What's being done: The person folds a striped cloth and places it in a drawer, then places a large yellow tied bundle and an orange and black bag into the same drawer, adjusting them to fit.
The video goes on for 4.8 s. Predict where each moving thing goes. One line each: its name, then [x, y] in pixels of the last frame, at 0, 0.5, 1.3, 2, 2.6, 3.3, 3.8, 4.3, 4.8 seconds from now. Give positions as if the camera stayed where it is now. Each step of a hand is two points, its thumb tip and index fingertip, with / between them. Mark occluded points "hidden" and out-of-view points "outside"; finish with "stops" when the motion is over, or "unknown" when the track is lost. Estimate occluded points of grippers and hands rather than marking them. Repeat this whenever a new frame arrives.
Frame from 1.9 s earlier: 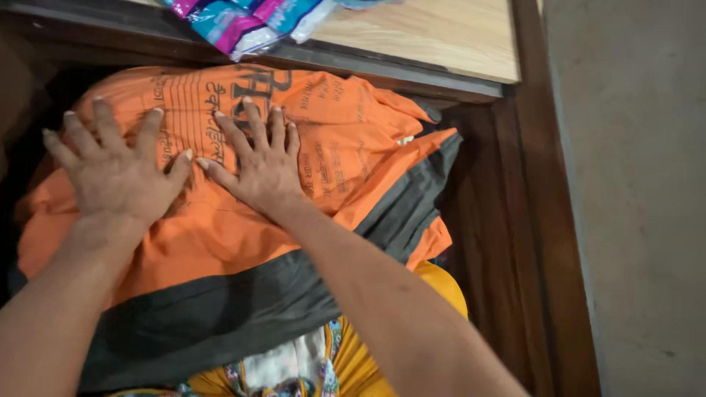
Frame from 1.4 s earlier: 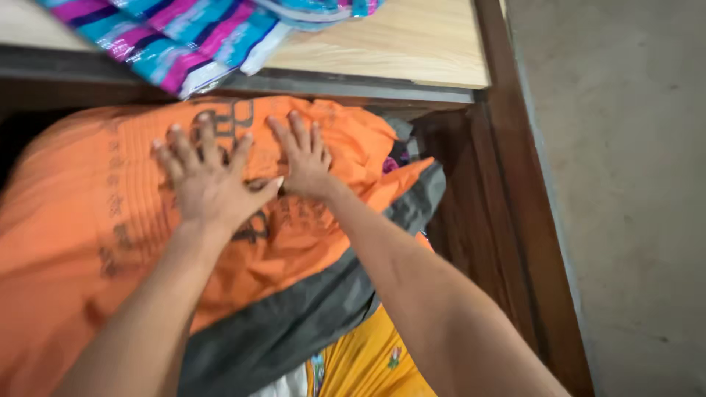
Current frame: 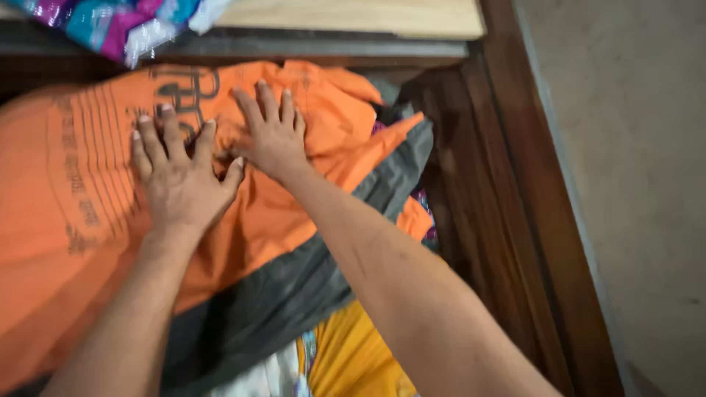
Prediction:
left hand: [237, 160]/[207, 119] [232, 341]/[201, 275] [199, 369]/[166, 313] unknown
right hand: [233, 146]/[237, 90] [237, 285]/[270, 225] [198, 340]/[225, 280] unknown

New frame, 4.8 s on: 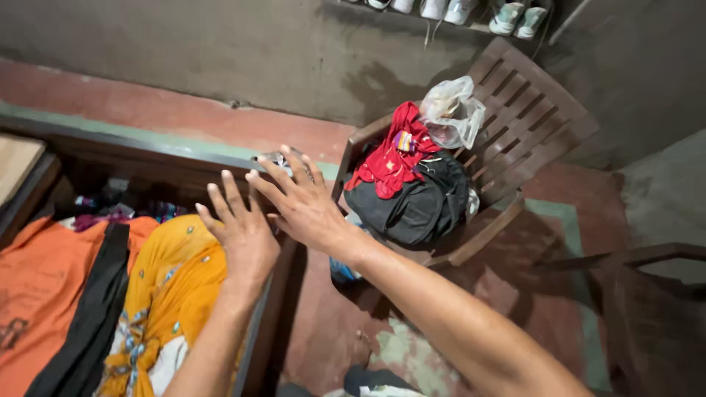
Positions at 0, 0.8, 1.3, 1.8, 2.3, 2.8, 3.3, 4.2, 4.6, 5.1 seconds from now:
white and blue tote bag: [346, 262] [346, 262] [346, 262] [344, 222] [348, 227] [347, 230] [333, 224] [339, 219] [309, 159] [238, 156]
left hand: [272, 223]/[248, 178] [326, 223]/[317, 180] [353, 225]/[344, 203] [350, 231]/[334, 223] [361, 242]/[354, 236] [362, 240]/[350, 231] [327, 231]/[322, 227] [333, 222]/[334, 189] [290, 162]/[298, 139] [213, 133]/[211, 133]
right hand: [275, 217]/[252, 175] [344, 196]/[331, 171] [364, 224]/[357, 209] [355, 241]/[355, 225] [363, 247]/[368, 231] [366, 247]/[372, 235] [338, 256]/[337, 238] [361, 204]/[357, 197] [329, 160]/[324, 152] [258, 133]/[252, 126]

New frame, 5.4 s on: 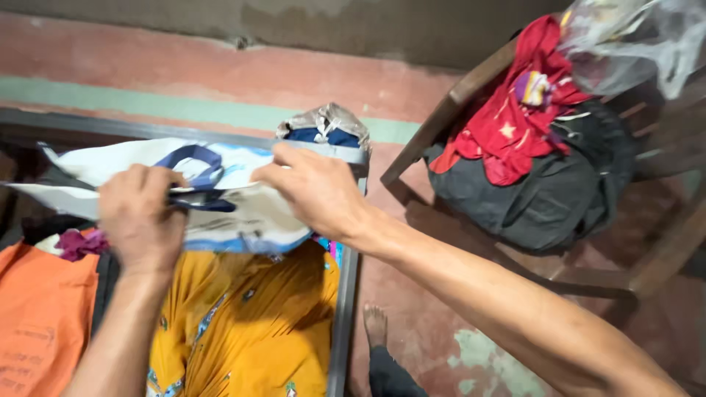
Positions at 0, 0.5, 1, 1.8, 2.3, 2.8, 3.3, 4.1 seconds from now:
white and blue tote bag: [204, 198] [233, 222] [251, 230] [280, 234] [271, 216] [285, 225] [286, 231] [284, 251]
left hand: [170, 198]/[178, 192] [223, 252]/[232, 237] [225, 256]/[224, 220] [266, 239]/[266, 225] [256, 233]/[258, 205] [280, 246]/[267, 208] [269, 237]/[267, 220] [258, 270]/[230, 236]
right hand: [279, 187]/[260, 178] [277, 259]/[256, 217] [306, 234]/[289, 223] [305, 237]/[285, 215] [302, 217]/[281, 188] [311, 250]/[288, 224] [311, 245]/[288, 231] [265, 260]/[249, 232]

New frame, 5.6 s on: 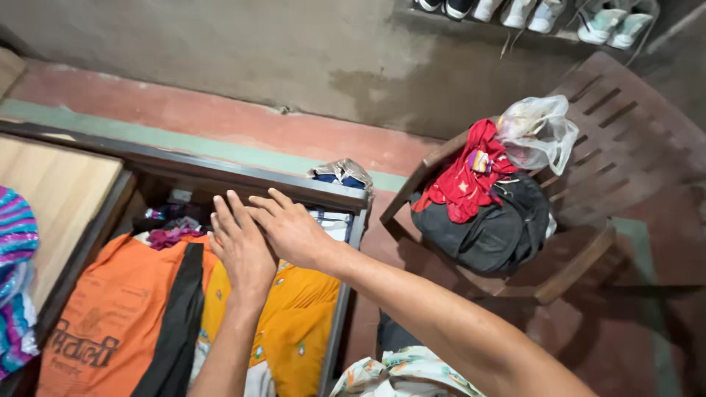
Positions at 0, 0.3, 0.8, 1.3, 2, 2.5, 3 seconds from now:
left hand: [263, 227]/[229, 194] [272, 201]/[238, 168] [272, 167]/[231, 133] [264, 165]/[226, 129] [273, 156]/[240, 124] [309, 139]/[297, 119] [328, 151]/[316, 135]
right hand: [263, 234]/[248, 209] [277, 204]/[260, 177] [268, 161]/[250, 138] [255, 154]/[231, 122] [263, 143]/[246, 116] [307, 128]/[301, 109] [330, 148]/[324, 139]

